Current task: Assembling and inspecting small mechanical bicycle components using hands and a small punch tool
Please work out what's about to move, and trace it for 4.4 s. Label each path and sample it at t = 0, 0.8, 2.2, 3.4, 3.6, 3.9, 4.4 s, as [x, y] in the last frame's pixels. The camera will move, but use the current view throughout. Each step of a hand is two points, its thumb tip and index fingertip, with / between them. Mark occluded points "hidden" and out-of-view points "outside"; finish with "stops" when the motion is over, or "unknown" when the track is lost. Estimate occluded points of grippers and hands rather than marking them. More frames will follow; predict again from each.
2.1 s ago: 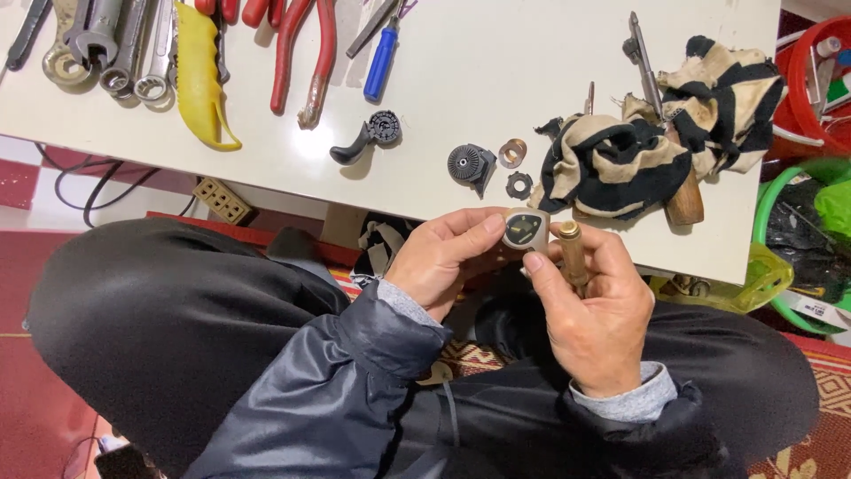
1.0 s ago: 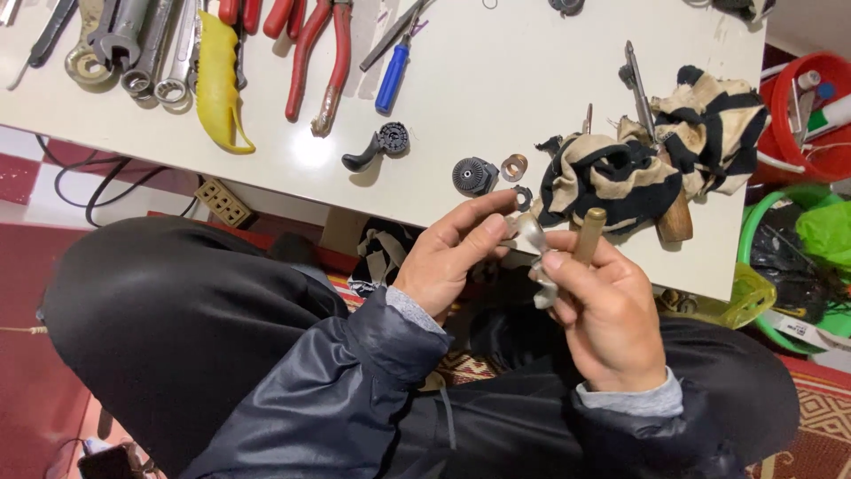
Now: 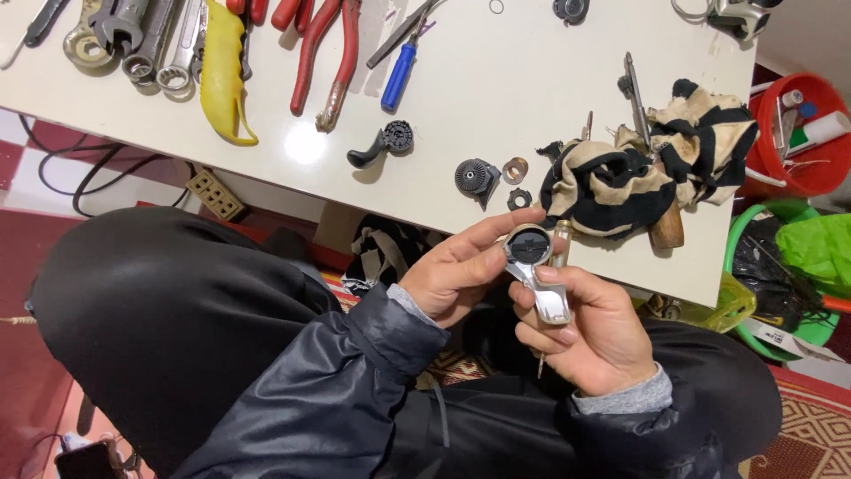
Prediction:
silver bicycle shifter housing: [536, 267] [440, 200] [441, 202] [461, 208] [461, 205] [465, 206] [468, 208]
clear-handled tester screwdriver: [557, 266] [602, 155] [594, 133] [601, 149] stops
left hand: [502, 256]/[539, 212] [402, 188]/[429, 154] [407, 192]/[433, 161] [447, 201]/[443, 163] [451, 204]/[449, 166] [444, 193]/[450, 172] [454, 196]/[453, 180]
right hand: [549, 273]/[527, 266] [593, 161]/[609, 145] [590, 138]/[608, 125] [464, 249]/[474, 212] [476, 244]/[483, 217] [484, 243]/[492, 221] [485, 251]/[493, 228]

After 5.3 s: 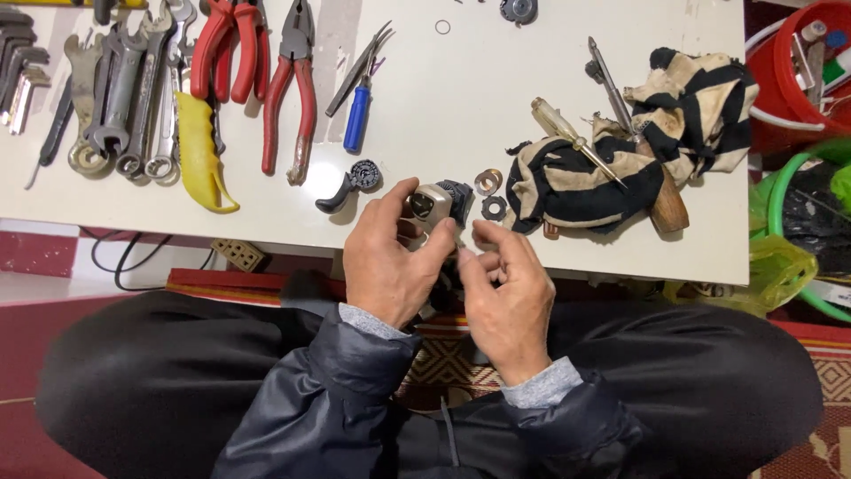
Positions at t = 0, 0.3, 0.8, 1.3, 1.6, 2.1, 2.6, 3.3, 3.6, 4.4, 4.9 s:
black round ratchet plate: [457, 198] [457, 198] [457, 198] [457, 198] [457, 198] [450, 210] [449, 211] [447, 212] [448, 214] [451, 226] [453, 227]
right hand: [464, 250]/[474, 227] [479, 230]/[480, 206] [478, 228]/[472, 208] [469, 237]/[472, 218] [482, 222]/[479, 202] [472, 218]/[460, 202] [465, 223]/[463, 215] [460, 219]/[460, 211] [465, 216]/[468, 208] [469, 218]/[472, 211] [471, 221]/[471, 214]

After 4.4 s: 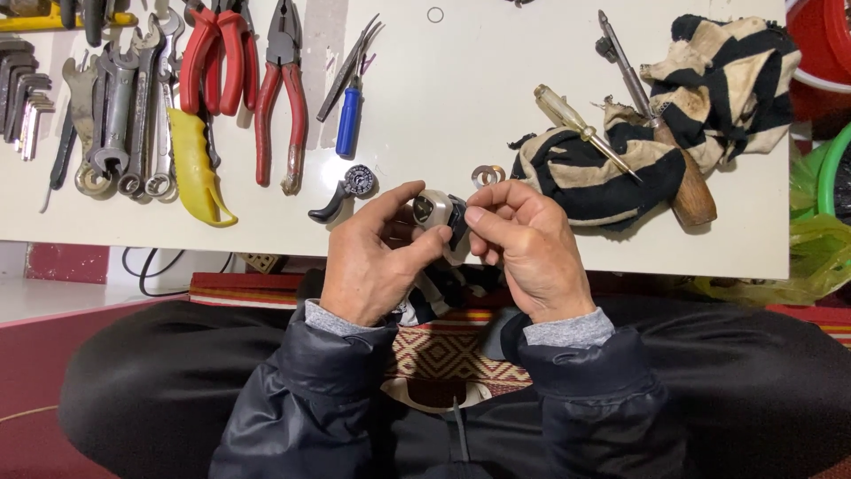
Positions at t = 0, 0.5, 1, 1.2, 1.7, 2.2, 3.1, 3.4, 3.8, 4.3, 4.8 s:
silver bicycle shifter housing: [432, 210] [435, 212] [440, 212] [439, 211] [437, 209] [440, 212] [438, 213] [444, 223] [445, 224] [451, 228] [452, 230]
left hand: [444, 235]/[416, 189] [449, 236]/[419, 190] [449, 236]/[422, 186] [452, 240]/[426, 187] [450, 238]/[422, 185] [448, 241]/[425, 187] [441, 223]/[424, 192] [418, 202]/[427, 196] [420, 205]/[435, 194] [427, 217]/[435, 201] [432, 222]/[436, 205]
right hand: [468, 212]/[471, 204] [470, 215]/[471, 207] [474, 214]/[474, 195] [472, 217]/[474, 195] [476, 218]/[479, 192] [479, 219]/[480, 193] [447, 241]/[467, 200] stops

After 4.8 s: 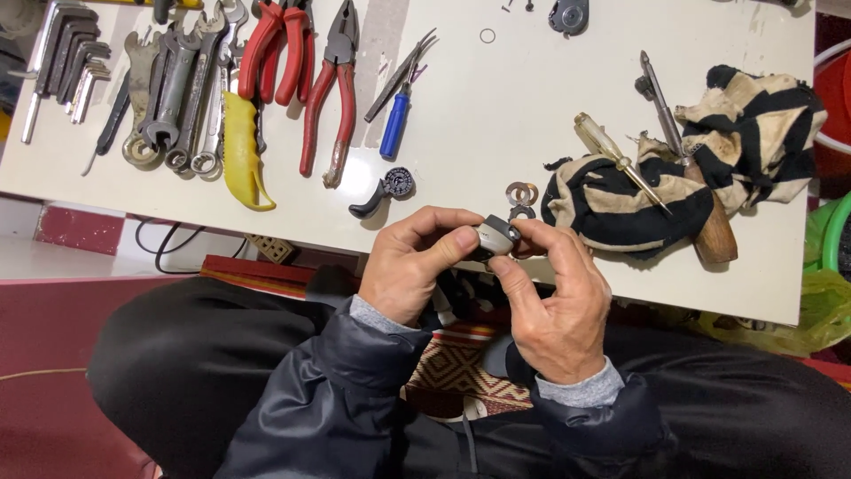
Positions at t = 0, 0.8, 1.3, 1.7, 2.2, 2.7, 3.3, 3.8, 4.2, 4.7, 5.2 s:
silver bicycle shifter housing: [491, 241] [497, 249] [484, 254] [485, 260] [485, 264] [480, 268] [503, 264] stops
black round ratchet plate: [503, 229] [509, 235] [503, 244] [501, 253] [502, 257] [493, 262] [504, 248] [515, 249] [512, 250] hidden hidden
left hand: [472, 230]/[474, 215] [478, 230]/[490, 209] [483, 259]/[490, 206] [485, 271]/[493, 216] [495, 274]/[503, 229] [483, 276]/[493, 242] [487, 257]/[499, 236] [484, 250]/[499, 235] [485, 258]/[499, 238] [485, 244]/[498, 244] [482, 241]/[496, 243]
right hand: [492, 252]/[514, 222] [485, 255]/[512, 227] [491, 267]/[517, 242] [489, 277]/[513, 247] [491, 270]/[512, 245] [483, 277]/[502, 252] [500, 277]/[505, 240] [508, 284]/[521, 253] [506, 282]/[518, 256] [506, 278]/[511, 251] [511, 273]/[522, 247]

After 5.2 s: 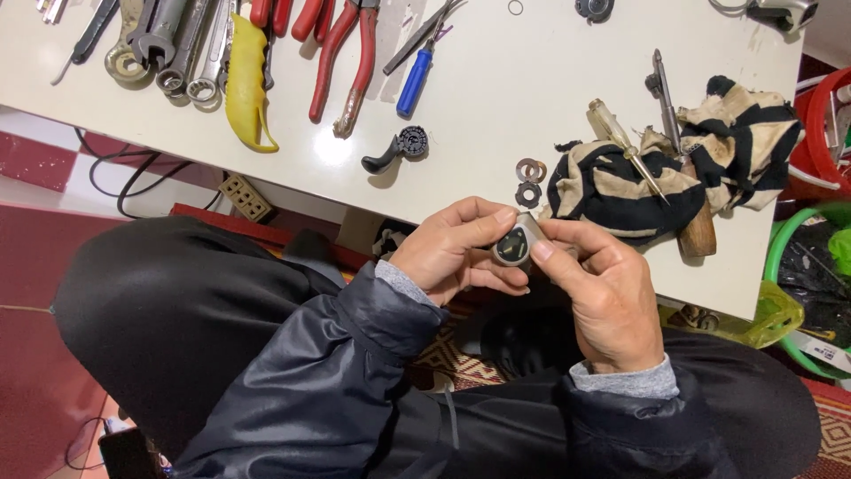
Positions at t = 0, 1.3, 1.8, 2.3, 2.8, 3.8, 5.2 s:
silver bicycle shifter housing: [520, 243] [512, 227] [539, 224] [537, 227] [540, 224] [545, 232] [539, 239]
black round ratchet plate: hidden [512, 230] [525, 229] stops
left hand: [504, 212]/[510, 219] [498, 238]/[516, 201] [514, 242]/[532, 188] [528, 232]/[530, 192] [530, 233]/[526, 189] [531, 253]/[530, 193] [513, 247]/[512, 201]
right hand: [533, 246]/[540, 223] [522, 265]/[530, 238] [542, 252]/[559, 218] [538, 243]/[556, 229] [555, 247]/[570, 227] [552, 249]/[570, 237] [549, 253]/[553, 242]

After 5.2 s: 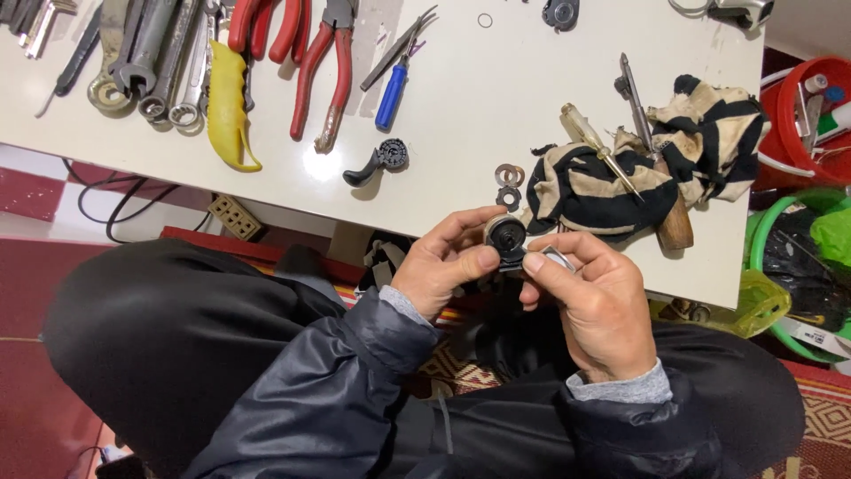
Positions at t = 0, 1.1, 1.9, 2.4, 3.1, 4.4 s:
silver bicycle shifter housing: [519, 243] [449, 240] [481, 240] [499, 261] [533, 275] [504, 267]
black round ratchet plate: [507, 239] [443, 231] [492, 241] [512, 264] hidden hidden
left hand: [494, 253]/[491, 208] [420, 222]/[452, 200] [482, 267]/[494, 209] [488, 291]/[507, 232] [531, 309]/[513, 247] [508, 271]/[485, 239]
right hand: [528, 257]/[532, 246] [467, 261]/[469, 251] [509, 257]/[510, 259] [524, 273]/[529, 250] [532, 296]/[515, 248] [540, 261]/[515, 258]

